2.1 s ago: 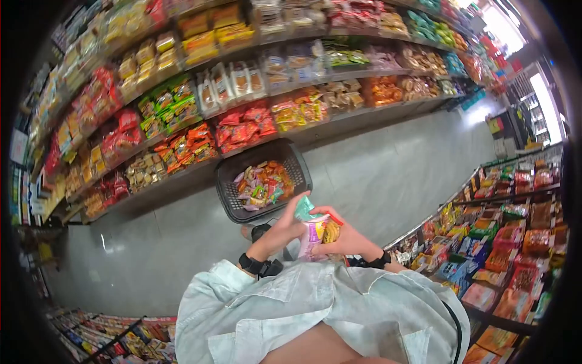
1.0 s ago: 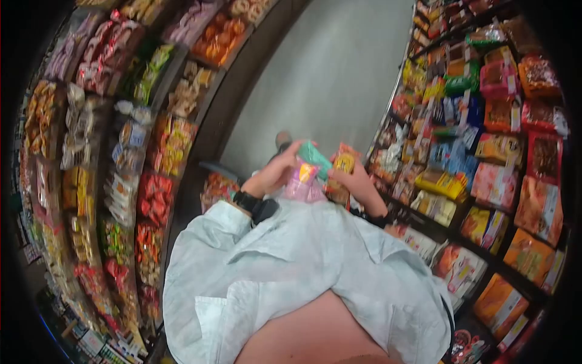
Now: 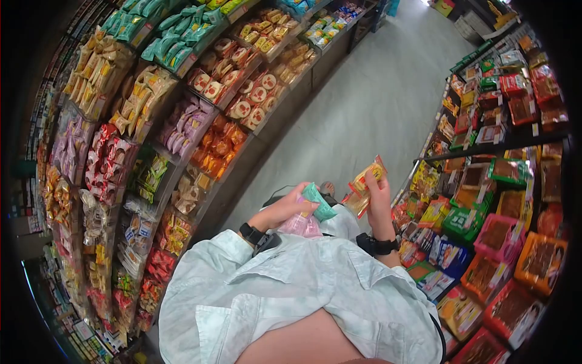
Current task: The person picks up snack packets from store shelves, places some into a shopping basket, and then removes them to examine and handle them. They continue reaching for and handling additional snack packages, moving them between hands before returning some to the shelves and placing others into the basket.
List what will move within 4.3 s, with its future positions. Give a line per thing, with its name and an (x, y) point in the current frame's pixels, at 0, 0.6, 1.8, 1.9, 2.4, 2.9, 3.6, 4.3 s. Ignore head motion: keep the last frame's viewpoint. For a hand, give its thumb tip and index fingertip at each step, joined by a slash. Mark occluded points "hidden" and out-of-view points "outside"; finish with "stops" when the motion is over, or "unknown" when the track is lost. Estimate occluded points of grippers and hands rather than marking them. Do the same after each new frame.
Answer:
teal snack packet: (318, 201) (323, 106) (291, 59) (296, 61) (302, 60) (298, 103) (267, 139) (252, 116)
pink snack packet: (309, 227) (319, 122) (307, 49) (312, 50) (317, 51) (316, 98) (284, 129) (266, 105)
pink snack packet: (297, 220) (305, 119) (299, 56) (305, 58) (308, 59) (306, 111) (276, 144) (257, 119)
gold and red snack packet: (372, 174) (368, 83) (268, 11) (266, 13) hidden hidden hidden hidden
red and white round cracker packet: (356, 200) (364, 109) (276, 18) (275, 18) (300, 31) (300, 52) (275, 83) (269, 83)
left hand: (317, 205)/(319, 189) (319, 99)/(319, 94) (287, 48)/(277, 55) (293, 51)/(284, 60) (296, 49)/(289, 59) (293, 97)/(284, 102) (258, 134)/(252, 141) (242, 108)/(237, 117)
right hand: (369, 172)/(367, 170) (369, 79)/(365, 83) (266, 8)/(265, 12) (267, 6)/(266, 10) (289, 14)/(289, 21) (284, 34)/(293, 41) (279, 81)/(275, 81) (268, 74)/(269, 73)

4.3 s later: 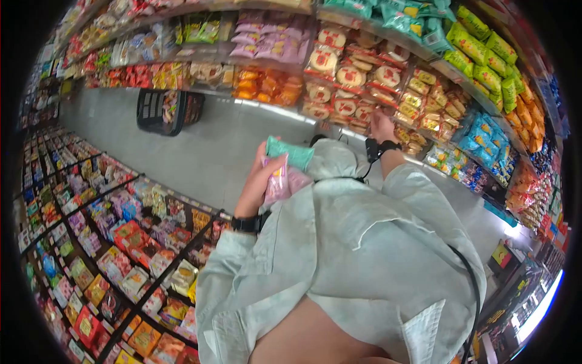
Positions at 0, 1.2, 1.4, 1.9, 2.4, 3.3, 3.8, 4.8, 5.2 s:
teal snack packet: (289, 153) (352, 214) (385, 215) (434, 216) (432, 181) (410, 20) (410, 20) hidden hidden
pink snack packet: (297, 181) (327, 241) (358, 243) (412, 252) (418, 223) (403, 54) (392, 83) (428, 195) (384, 187)
pink snack packet: (276, 178) (317, 230) (350, 235) (409, 245) (413, 215) (391, 47) (369, 68) (402, 208) (357, 217)
left hand: (282, 156)/(279, 139) (336, 224)/(342, 208) (373, 228)/(377, 212) (431, 240)/(435, 217) (432, 207)/(437, 183) (408, 46)/(402, 3) (385, 55)/(386, 37) (414, 214)/(416, 191) (366, 225)/(371, 190)
right hand: (377, 110)/(379, 109) (358, 231)/(361, 216) (390, 233)/(396, 220) (438, 231)/(447, 223) (440, 207)/(447, 198) (423, 61)/(426, 45) (398, 110)/(403, 90) (436, 198)/(436, 188) (397, 187)/(397, 173)

